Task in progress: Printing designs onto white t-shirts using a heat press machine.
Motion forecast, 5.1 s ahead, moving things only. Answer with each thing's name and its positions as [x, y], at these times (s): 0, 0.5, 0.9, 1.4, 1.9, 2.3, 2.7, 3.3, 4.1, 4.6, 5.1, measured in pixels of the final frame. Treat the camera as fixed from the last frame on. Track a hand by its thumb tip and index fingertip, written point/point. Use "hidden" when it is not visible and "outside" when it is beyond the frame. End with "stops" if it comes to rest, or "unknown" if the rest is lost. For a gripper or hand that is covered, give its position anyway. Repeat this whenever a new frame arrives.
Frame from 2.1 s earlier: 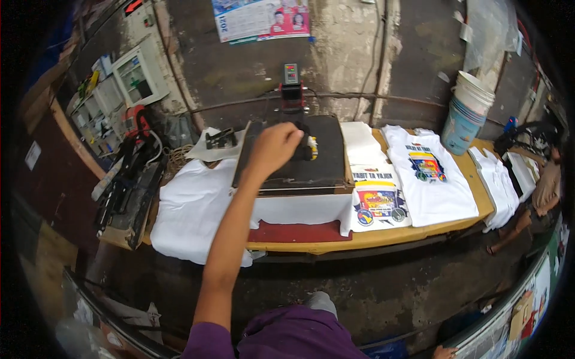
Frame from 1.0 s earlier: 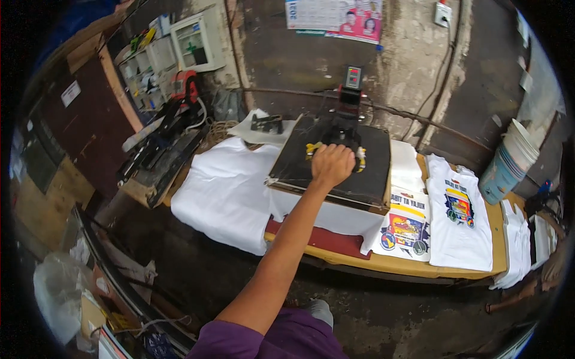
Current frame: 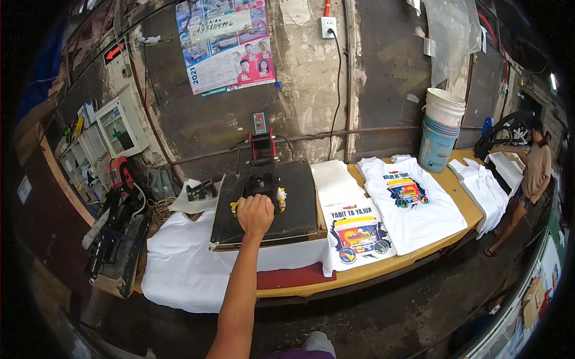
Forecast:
right hand: outside [453, 358]/outside [454, 358]/[468, 357] [454, 358]/[470, 356] outside/[469, 357] outside/[468, 357] [453, 358]/[466, 358] outside/[468, 357] outside outside [376, 319]/[380, 300]

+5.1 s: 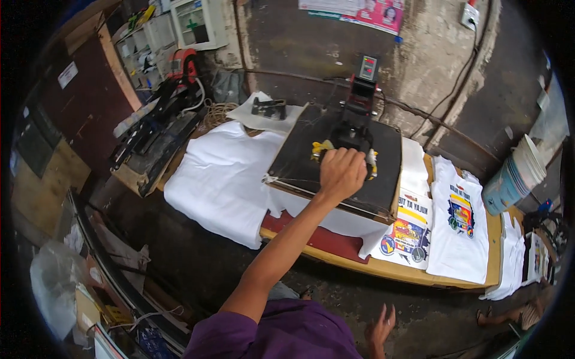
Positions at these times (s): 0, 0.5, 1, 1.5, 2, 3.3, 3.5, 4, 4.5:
left hand: [362, 163]/[363, 154] [255, 174]/[256, 169] [251, 214]/[249, 200] [239, 184]/[233, 170] unknown
right hand: [373, 320]/[389, 305] [347, 161]/[352, 142] [346, 155]/[354, 156] [355, 158]/[360, 159] [364, 159]/[370, 161] [361, 164]/[367, 164] [361, 161]/[366, 163] [356, 160]/[362, 164] [358, 165]/[365, 167]

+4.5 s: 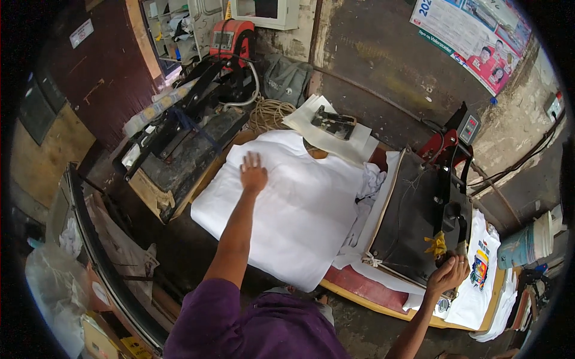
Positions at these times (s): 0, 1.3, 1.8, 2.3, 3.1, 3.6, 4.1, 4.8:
left hand: [265, 170]/[261, 156] [311, 219]/[304, 199] [310, 219]/[309, 204] [444, 264]/[454, 256] [452, 276]/[457, 257] [456, 267]/[460, 253] [460, 264]/[458, 248] [453, 279]/[455, 258]
right hand: [454, 259]/[452, 254] [447, 256]/[445, 254] [442, 250]/[440, 251] [430, 257]/[439, 256] [426, 253]/[432, 248] [433, 248]/[440, 244] [433, 247]/[440, 242] [421, 259]/[423, 258]

